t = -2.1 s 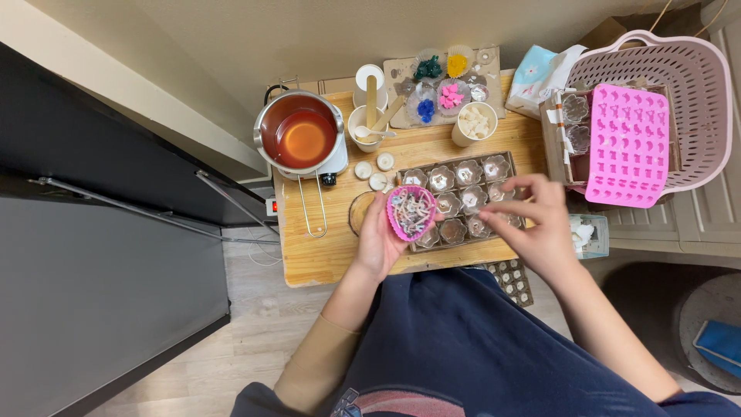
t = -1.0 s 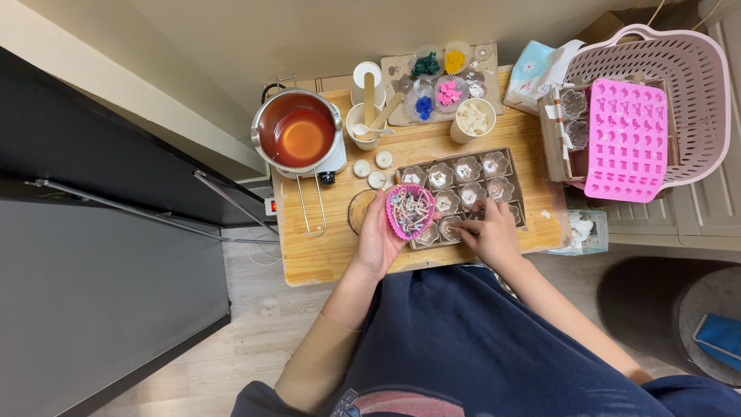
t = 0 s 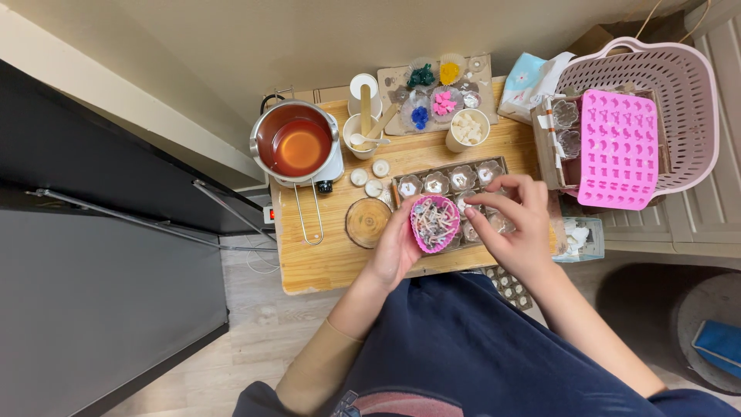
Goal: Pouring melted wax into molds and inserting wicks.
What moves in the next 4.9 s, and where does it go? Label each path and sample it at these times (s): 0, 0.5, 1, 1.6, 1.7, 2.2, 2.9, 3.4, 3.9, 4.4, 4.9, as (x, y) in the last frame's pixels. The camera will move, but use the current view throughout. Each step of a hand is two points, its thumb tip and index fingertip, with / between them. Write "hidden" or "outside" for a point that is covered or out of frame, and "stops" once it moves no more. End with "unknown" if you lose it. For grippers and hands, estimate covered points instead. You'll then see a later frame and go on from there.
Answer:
left hand: (403, 202)/(433, 196) (413, 204)/(442, 197) (414, 203)/(442, 196) (415, 204)/(443, 199) (416, 204)/(444, 199) (417, 203)/(446, 201) (417, 203)/(445, 200) (419, 203)/(446, 200) stops
right hand: (468, 215)/(468, 202) (452, 230)/(453, 214) (465, 244)/(446, 236) (452, 230)/(455, 216) (451, 230)/(457, 217) (455, 237)/(458, 226) (457, 240)/(454, 225) (456, 237)/(458, 223) (456, 231)/(459, 222) (452, 250)/(459, 235) (445, 247)/(450, 233)

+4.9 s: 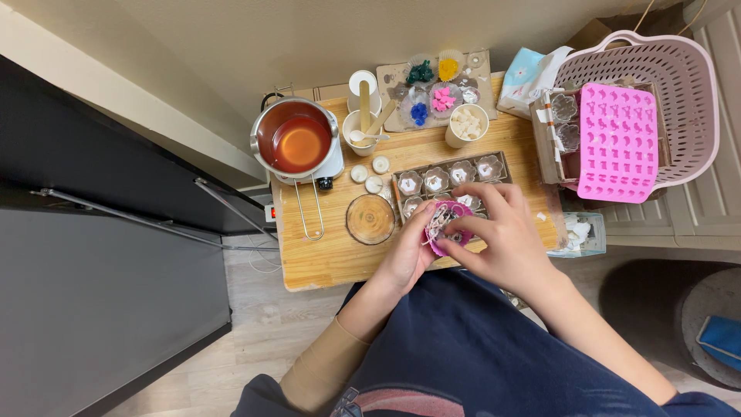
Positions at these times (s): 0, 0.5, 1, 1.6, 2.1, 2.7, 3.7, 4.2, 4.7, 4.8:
small pink bowl of wicks: (448, 227) (445, 227) (444, 227) (446, 227) (444, 229) (440, 223) (398, 227) (383, 231) (353, 245) (346, 246)
white candle wick with metal base: hidden hidden hidden hidden hidden (455, 220) (496, 223) stops
left hand: (426, 205)/(448, 201) (424, 205)/(448, 201) (423, 204)/(447, 201) (425, 204)/(449, 202) (445, 220)/(450, 204) (437, 213)/(445, 202) (397, 222)/(403, 208) (381, 220)/(389, 213) (352, 225)/(360, 227) (344, 227)/(352, 230)
right hand: (447, 246)/(452, 233) (460, 222)/(456, 211) (462, 229)/(459, 216) (461, 238)/(459, 228) (456, 232)/(461, 219) (465, 225)/(467, 212) (508, 227)/(511, 225) (507, 232)/(510, 228) (501, 234)/(505, 232) (501, 233)/(506, 232)

